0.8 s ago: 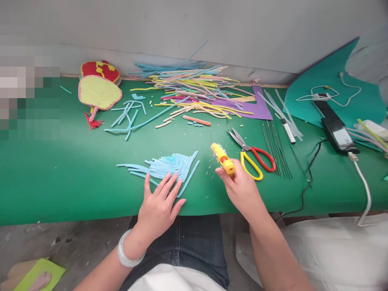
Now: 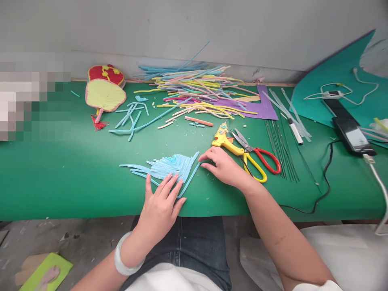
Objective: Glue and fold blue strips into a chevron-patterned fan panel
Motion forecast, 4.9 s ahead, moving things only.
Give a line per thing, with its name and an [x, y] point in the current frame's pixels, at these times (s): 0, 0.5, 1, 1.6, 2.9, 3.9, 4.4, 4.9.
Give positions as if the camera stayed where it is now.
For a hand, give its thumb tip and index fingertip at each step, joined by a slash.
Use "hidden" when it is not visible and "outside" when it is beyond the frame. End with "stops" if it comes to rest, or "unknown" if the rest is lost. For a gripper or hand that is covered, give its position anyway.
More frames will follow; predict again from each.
left hand: [184, 196]/[185, 182] [182, 191]/[184, 182] [181, 187]/[184, 183] [181, 182]/[183, 183] [181, 173]/[194, 165] [181, 173]/[195, 168] [192, 180]/[195, 167] [190, 184]/[196, 165]
right hand: [203, 163]/[199, 163] [201, 164]/[200, 167] [207, 157]/[204, 162] [207, 154]/[204, 158] [203, 154]/[200, 154] [199, 157]/[195, 159] stops

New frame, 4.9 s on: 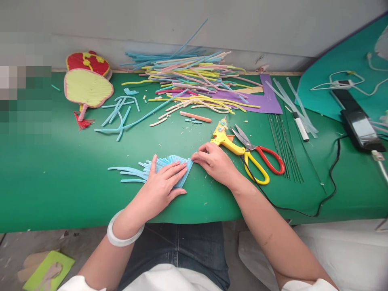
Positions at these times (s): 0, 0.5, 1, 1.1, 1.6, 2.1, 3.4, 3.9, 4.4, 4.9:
left hand: [185, 188]/[192, 169] [184, 190]/[193, 171] [184, 188]/[191, 173] [184, 188]/[191, 174] [184, 187]/[191, 174] [184, 187]/[191, 174] [183, 186]/[193, 172] [184, 186]/[192, 176] stops

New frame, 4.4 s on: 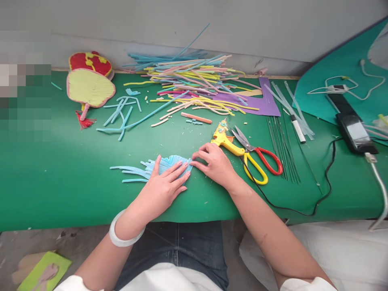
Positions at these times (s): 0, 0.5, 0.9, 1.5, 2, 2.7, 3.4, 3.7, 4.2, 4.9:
yellow hot glue gun: [222, 137] [222, 137] [222, 137] [222, 137] [222, 137] [222, 137] [222, 137] [222, 137] [222, 139] [268, 171]
left hand: [185, 186]/[194, 175] [185, 186]/[192, 176] [185, 186]/[192, 176] [185, 186]/[191, 176] [185, 185]/[192, 176] [181, 192]/[189, 175] [180, 198]/[187, 185] [169, 191]/[177, 180] [160, 188]/[168, 182] [170, 192]/[175, 182]
right hand: [191, 161]/[192, 160] [192, 160]/[192, 159] [192, 160]/[194, 159] [193, 161]/[192, 161] [191, 165]/[189, 165] [191, 165]/[189, 165] [191, 166]/[189, 166] [191, 166]/[188, 166] [224, 147]/[230, 138] [249, 179]/[243, 169]

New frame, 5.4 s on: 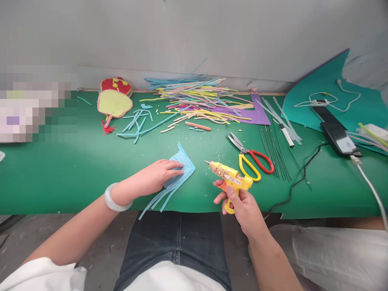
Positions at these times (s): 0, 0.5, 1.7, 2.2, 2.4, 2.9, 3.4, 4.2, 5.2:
yellow hot glue gun: [231, 178] [221, 178] [211, 176] [211, 175] [211, 174] [211, 174] [212, 174] [212, 177] [213, 180]
blue pipe-cleaner chevron panel: [178, 171] [182, 179] stops
left hand: [170, 174]/[184, 173] [182, 182]/[187, 168] [181, 174]/[193, 164] stops
right hand: [226, 185]/[217, 186] [219, 183]/[210, 187] [205, 179]/[203, 188] [204, 177]/[202, 186] [204, 177]/[202, 186] [204, 176]/[203, 186] [205, 177]/[204, 188] [205, 179]/[205, 191] [206, 182]/[205, 195]

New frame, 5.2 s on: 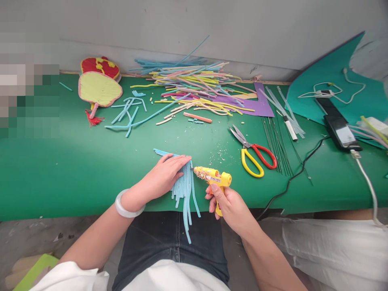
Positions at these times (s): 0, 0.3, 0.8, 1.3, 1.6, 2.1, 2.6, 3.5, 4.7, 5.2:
yellow hot glue gun: [215, 179] [216, 180] [216, 182] [217, 182] [217, 184] [217, 185] [217, 187] [218, 189] [220, 195] [220, 197]
right hand: [209, 182]/[206, 194] [209, 183]/[207, 195] [211, 186]/[207, 198] [211, 185]/[207, 199] [212, 187]/[208, 201] [211, 189]/[208, 202] [212, 190]/[208, 204] [213, 193]/[209, 208] [214, 201]/[213, 218] [214, 203]/[213, 220]

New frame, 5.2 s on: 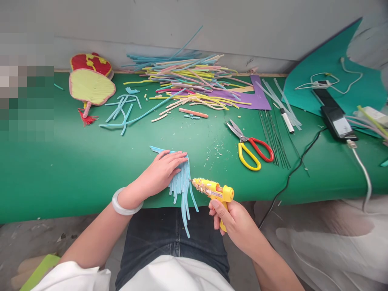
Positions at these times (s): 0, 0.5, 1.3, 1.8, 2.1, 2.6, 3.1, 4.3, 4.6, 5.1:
yellow hot glue gun: [217, 192] [218, 193] [218, 195] [219, 196] [223, 195] [234, 161] [220, 132] stops
left hand: [179, 168]/[188, 161] [179, 168]/[188, 161] [178, 168]/[189, 161] [179, 167]/[188, 161] [178, 168]/[188, 161] [179, 168]/[189, 161] [178, 168]/[187, 162] [180, 169]/[188, 151] [179, 168]/[188, 153] [179, 168]/[190, 156]
right hand: [211, 197]/[211, 214] [212, 199]/[210, 215] [213, 201]/[214, 219] [213, 202]/[214, 218] [219, 200]/[213, 213] [226, 168]/[226, 167] [222, 139]/[227, 127] [192, 166]/[187, 154] [192, 166]/[186, 156] [192, 169]/[188, 160]

